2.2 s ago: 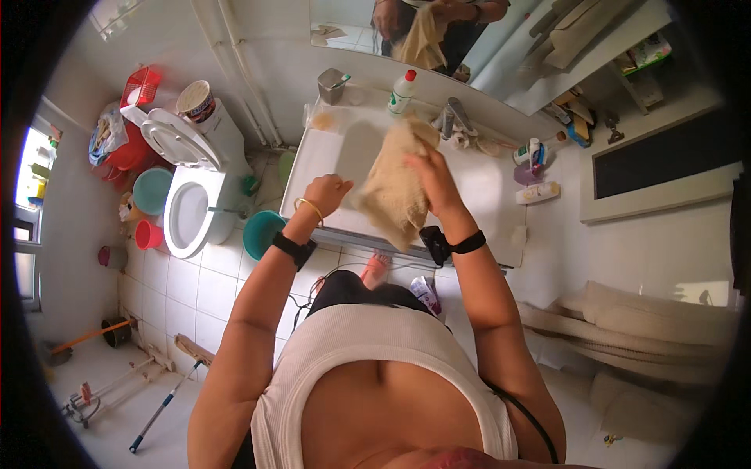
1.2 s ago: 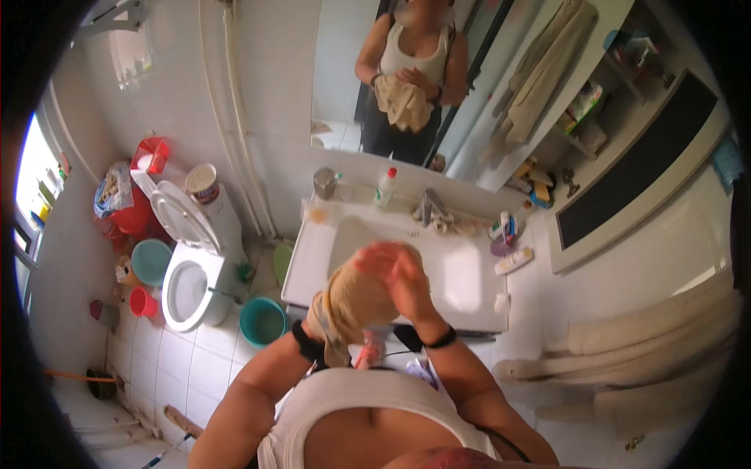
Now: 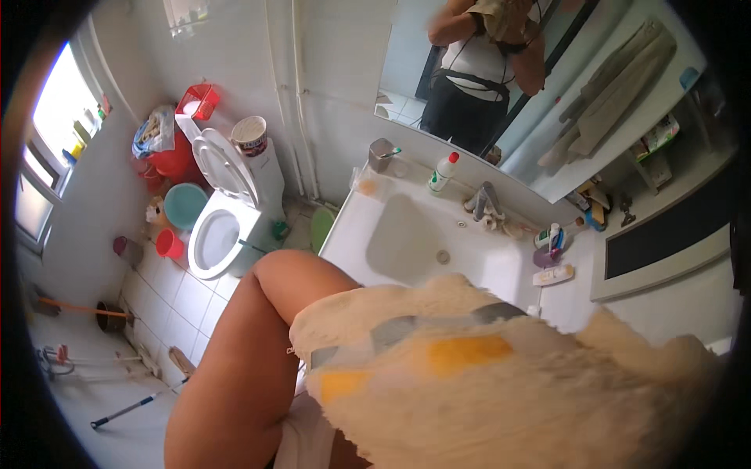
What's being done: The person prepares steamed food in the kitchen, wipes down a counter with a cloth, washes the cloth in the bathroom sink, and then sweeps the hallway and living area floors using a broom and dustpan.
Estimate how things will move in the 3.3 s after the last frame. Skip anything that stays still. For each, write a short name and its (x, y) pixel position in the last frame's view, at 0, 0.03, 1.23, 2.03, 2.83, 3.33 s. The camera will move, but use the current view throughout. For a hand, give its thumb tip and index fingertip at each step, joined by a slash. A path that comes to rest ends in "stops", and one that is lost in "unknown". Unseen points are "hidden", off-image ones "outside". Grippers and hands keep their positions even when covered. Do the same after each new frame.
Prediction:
beige cloth with yellow and gray patches: (481, 375) (484, 373) (405, 343) (440, 407) (486, 399) (341, 363)
left hand: (429, 418)/(478, 409) (429, 417)/(478, 408) (409, 423)/(461, 421) (426, 433)/(471, 425) (432, 394)/(477, 380) (394, 302)/(422, 282)
right hand: (526, 371)/(520, 303) (525, 371)/(518, 304) outside (506, 411)/(480, 376) (516, 399)/(520, 328) (478, 433)/(440, 365)

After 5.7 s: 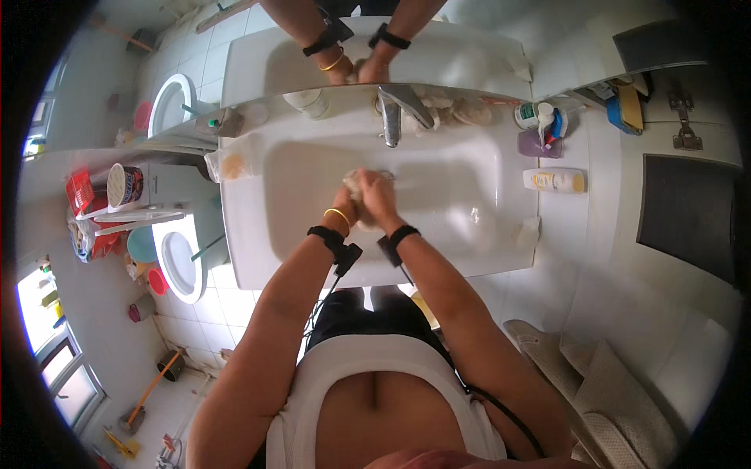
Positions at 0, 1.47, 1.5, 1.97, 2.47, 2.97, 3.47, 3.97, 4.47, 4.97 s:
beige cloth with yellow and gray patches: (364, 193) (329, 193) (327, 194) (363, 182) (327, 189) (324, 185) (365, 184) (334, 193) (325, 184) (365, 181)
left hand: (345, 172)/(366, 177) (315, 176)/(331, 177) (313, 176)/(330, 177) (315, 183)/(315, 182) (331, 170)/(344, 169) (321, 175)/(329, 173) (319, 178)/(325, 179) (323, 166)/(343, 166) (316, 174)/(325, 176) (320, 185)/(326, 184)
right hand: (357, 174)/(361, 176) (322, 198)/(325, 188) (315, 202)/(318, 193) (407, 176)/(416, 164) (337, 178)/(342, 170) (334, 192)/(338, 180) (403, 172)/(420, 156) (329, 179)/(333, 176) (333, 201)/(338, 182) (396, 176)/(414, 158)

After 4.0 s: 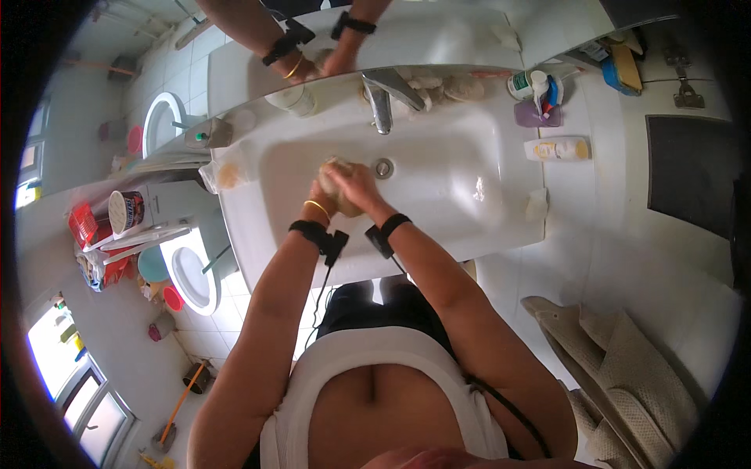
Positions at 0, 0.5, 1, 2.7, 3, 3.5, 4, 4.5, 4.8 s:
beige cloth with yellow and gray patches: (340, 186) (330, 178) (370, 170) (338, 176) (354, 189) (323, 188) (359, 170) (356, 191) (363, 178)
left hand: (326, 160)/(346, 159) (320, 169)/(330, 170) (325, 179)/(331, 178) (329, 172)/(337, 174) (336, 169)/(349, 168) (315, 169)/(327, 169) (325, 194)/(317, 186) (344, 177)/(344, 169) (341, 161)/(348, 150)
right hand: (333, 172)/(337, 169) (340, 194)/(343, 175) (401, 162)/(417, 142) (346, 186)/(347, 177) (351, 167)/(360, 162) (317, 212)/(319, 194) (390, 179)/(408, 164) (377, 220)/(376, 198) (411, 162)/(382, 161)

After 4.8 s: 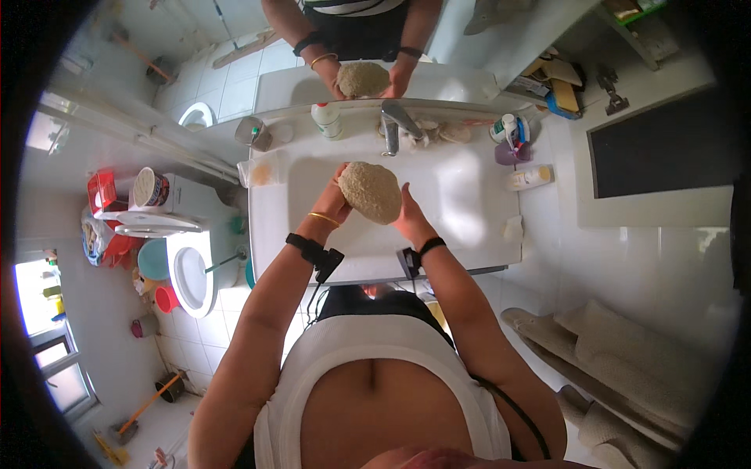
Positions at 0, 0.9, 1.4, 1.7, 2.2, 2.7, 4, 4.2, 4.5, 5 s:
beige cloth with yellow and gray patches: (370, 191) (357, 197) (360, 198) (352, 206) (351, 184) (343, 213) (350, 220) (352, 211) (349, 211) (323, 227)
left hand: (357, 170)/(362, 164) (345, 169)/(353, 166) (365, 186)/(350, 170) (336, 183)/(358, 170) (360, 182)/(349, 173) (328, 181)/(350, 177) (350, 193)/(349, 203) (341, 188)/(336, 184) (332, 200)/(334, 192) (299, 249)/(322, 239)
right hand: (408, 183)/(385, 184) (366, 206)/(348, 207) (342, 221)/(349, 209) (356, 214)/(337, 220) (339, 216)/(362, 204) (358, 207)/(334, 229) (334, 242)/(345, 236) (347, 234)/(367, 217) (363, 228)/(365, 210) (364, 201)/(350, 185)

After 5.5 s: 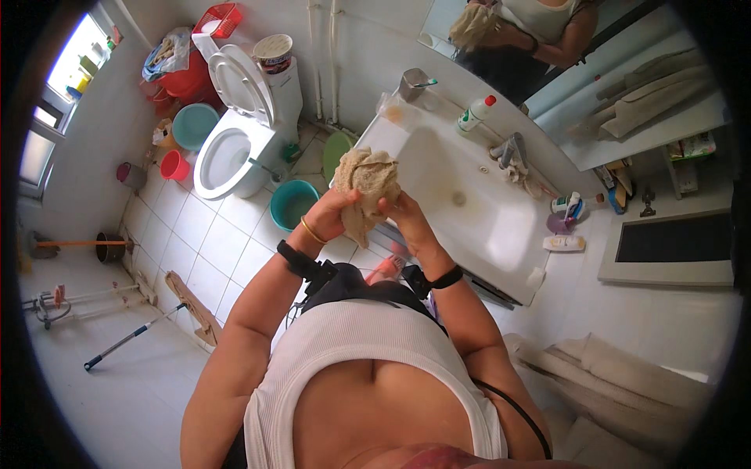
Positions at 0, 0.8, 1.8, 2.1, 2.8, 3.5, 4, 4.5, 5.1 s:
beige cloth with yellow and gray patches: (366, 188) (333, 195) (305, 201) (275, 236) (237, 288) (289, 396) (282, 226) (248, 190) (260, 216)
left hand: (355, 185)/(378, 172) (314, 181)/(327, 179) (354, 196)/(352, 186) (319, 206)/(328, 187) (259, 213)/(241, 186) (328, 287)/(369, 254) (325, 249)/(347, 208) (297, 196)/(297, 150) (234, 215)/(254, 201)
right hand: (383, 199)/(379, 184) (373, 202)/(367, 183) (328, 183)/(320, 176) (306, 239)/(288, 232) (314, 189)/(261, 172) (445, 373)/(315, 297) (366, 165)/(353, 148) (385, 166)/(381, 159) (326, 165)/(327, 162)

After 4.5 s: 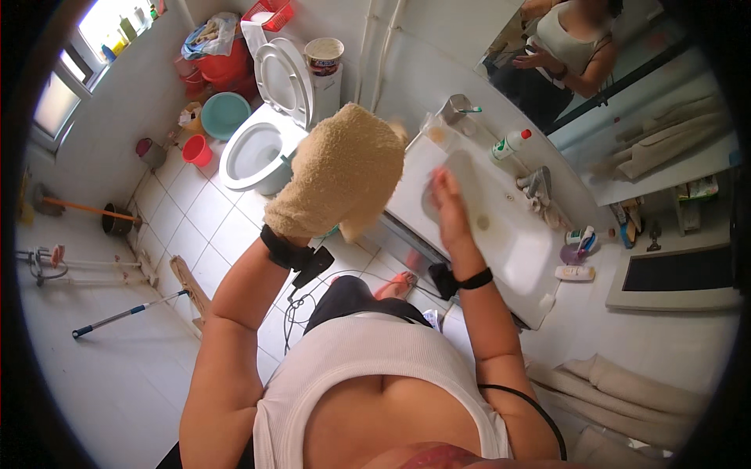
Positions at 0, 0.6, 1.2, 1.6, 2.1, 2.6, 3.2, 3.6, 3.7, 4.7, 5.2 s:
beige cloth with yellow and gray patches: (340, 174) (326, 206) (403, 175) (409, 178) (403, 189) (386, 198) hidden hidden hidden hidden hidden
left hand: (361, 193)/(364, 149) (277, 205)/(298, 195) (388, 226)/(387, 219) (400, 235)/(399, 205) (382, 243)/(377, 229) (307, 391)/(310, 391) (317, 405)/(321, 403) (307, 435)/(310, 432) (311, 429)/(315, 426) outside outside
right hand: (438, 178)/(429, 172) (383, 169)/(381, 167) (442, 179)/(448, 175) (411, 194)/(410, 172) (407, 204)/(402, 183) (299, 285)/(291, 281) (233, 349)/(232, 344) outside outside outside (154, 438)/(153, 433)

